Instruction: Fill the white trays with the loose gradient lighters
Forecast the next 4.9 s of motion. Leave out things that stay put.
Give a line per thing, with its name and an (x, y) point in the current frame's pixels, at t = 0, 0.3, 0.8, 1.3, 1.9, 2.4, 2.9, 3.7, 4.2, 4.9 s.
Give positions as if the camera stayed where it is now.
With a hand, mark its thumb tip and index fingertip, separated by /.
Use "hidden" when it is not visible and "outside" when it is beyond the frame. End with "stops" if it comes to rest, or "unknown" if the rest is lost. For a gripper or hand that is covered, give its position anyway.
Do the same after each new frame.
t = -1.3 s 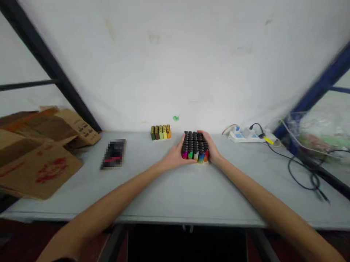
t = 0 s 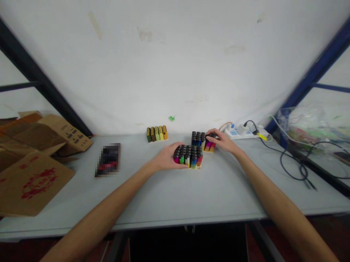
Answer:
white lighter tray with dark underside patch: (188, 158) (178, 151) (178, 146) stops
left hand: (188, 167)/(186, 147) (178, 159)/(176, 141) (178, 153)/(175, 135) (178, 154)/(175, 135) (178, 155)/(175, 136) (179, 154)/(171, 130) (178, 154)/(173, 136) (178, 154)/(173, 136) (179, 153)/(169, 129) (178, 154)/(173, 138)
right hand: (208, 137)/(207, 135) (215, 135)/(212, 134) (207, 134)/(203, 135) (206, 135)/(203, 136) (208, 134)/(204, 137) (207, 134)/(203, 136) (207, 134)/(203, 137) (196, 145)/(195, 136) (202, 150)/(204, 128) (201, 152)/(203, 134)

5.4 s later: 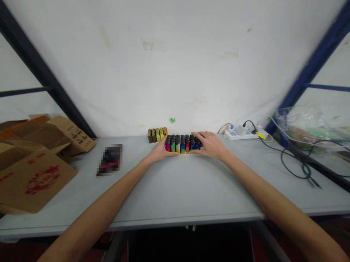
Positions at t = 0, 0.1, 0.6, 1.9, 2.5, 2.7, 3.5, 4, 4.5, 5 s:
white slotted lighter tray: (199, 146) (199, 146) (200, 148) (219, 152) (216, 153) (216, 153) (215, 154) (214, 151) stops
bunch of gradient lighters: (197, 143) (197, 143) (198, 143) (222, 145) (220, 146) (220, 146) (219, 146) (223, 152) (225, 155) (223, 155)
left hand: (179, 154)/(173, 138) (179, 154)/(173, 138) (178, 154)/(173, 138) (179, 154)/(173, 139) (178, 154)/(172, 138) (179, 154)/(172, 134) (203, 157)/(205, 145) (224, 161)/(212, 136) (222, 163)/(210, 134) (221, 161)/(207, 133)
right hand: (191, 152)/(191, 133) (190, 151)/(190, 133) (190, 147)/(193, 135) (213, 138)/(218, 147) (212, 138)/(217, 146) (212, 138)/(218, 146) (212, 138)/(215, 139) (211, 136)/(210, 140) (209, 138)/(209, 144) (208, 142)/(206, 141)

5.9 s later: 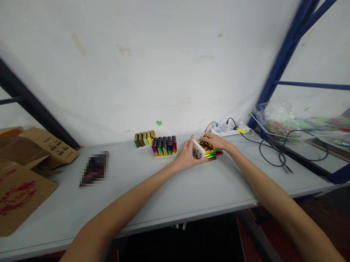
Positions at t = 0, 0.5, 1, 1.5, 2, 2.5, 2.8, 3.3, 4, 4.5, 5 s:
bunch of gradient lighters: (211, 151) (210, 150) (211, 151) (211, 152) (211, 152) (213, 154) (218, 147) (218, 148) (215, 152) stops

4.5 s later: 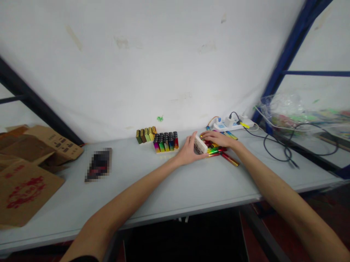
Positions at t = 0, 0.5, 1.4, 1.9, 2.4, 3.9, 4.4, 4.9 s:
bunch of gradient lighters: (217, 148) (216, 148) (222, 141) (222, 142) (220, 146) (224, 146) (226, 144) (226, 143)
right hand: (205, 138)/(200, 141) (205, 135)/(205, 140) (198, 141)/(198, 143) (199, 144)/(197, 143) (204, 138)/(201, 140) (202, 140)/(200, 140) (202, 150)/(197, 139) (199, 141)/(196, 140)

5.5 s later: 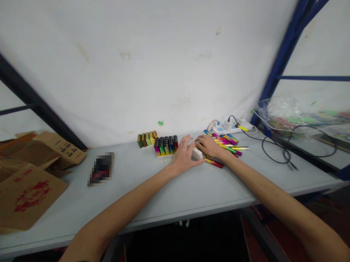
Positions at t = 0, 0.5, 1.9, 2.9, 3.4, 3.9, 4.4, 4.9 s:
white slotted lighter tray: (196, 154) (189, 163) (192, 151) (190, 148) (188, 149) (187, 149) (186, 148) (185, 144)
white lighter tray with dark underside patch: (166, 148) (166, 148) (166, 148) (166, 148) (166, 148) (166, 148) (165, 149) (165, 156)
left hand: (205, 160)/(199, 146) (197, 175)/(191, 161) (196, 157)/(193, 154) (191, 157)/(191, 149) (164, 143)/(160, 131) (166, 156)/(154, 134) (164, 158)/(157, 139) (163, 167)/(163, 148)
right hand: (196, 145)/(194, 145) (198, 139)/(196, 140) (199, 142)/(200, 142) (199, 141)/(197, 141) (190, 154)/(189, 149) (190, 153)/(189, 148) (188, 151)/(187, 147) (187, 148)/(185, 146)

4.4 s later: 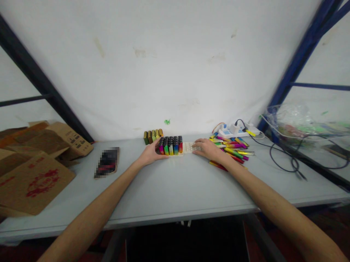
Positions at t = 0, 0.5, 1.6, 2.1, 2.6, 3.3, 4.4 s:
white lighter tray with dark underside patch: (171, 147) (171, 155) (188, 160) (192, 158) (195, 154) (200, 154) (199, 153)
left hand: (169, 157)/(163, 137) (168, 165)/(168, 146) (183, 168)/(181, 149) (181, 164)/(181, 150) (184, 166)/(184, 151) (211, 163)/(192, 138) (207, 163)/(195, 138)
right hand: (193, 152)/(193, 147) (192, 149)/(190, 146) (180, 159)/(176, 146) (186, 152)/(182, 142) (192, 143)/(191, 137) (200, 137)/(200, 135) (203, 138)/(202, 130)

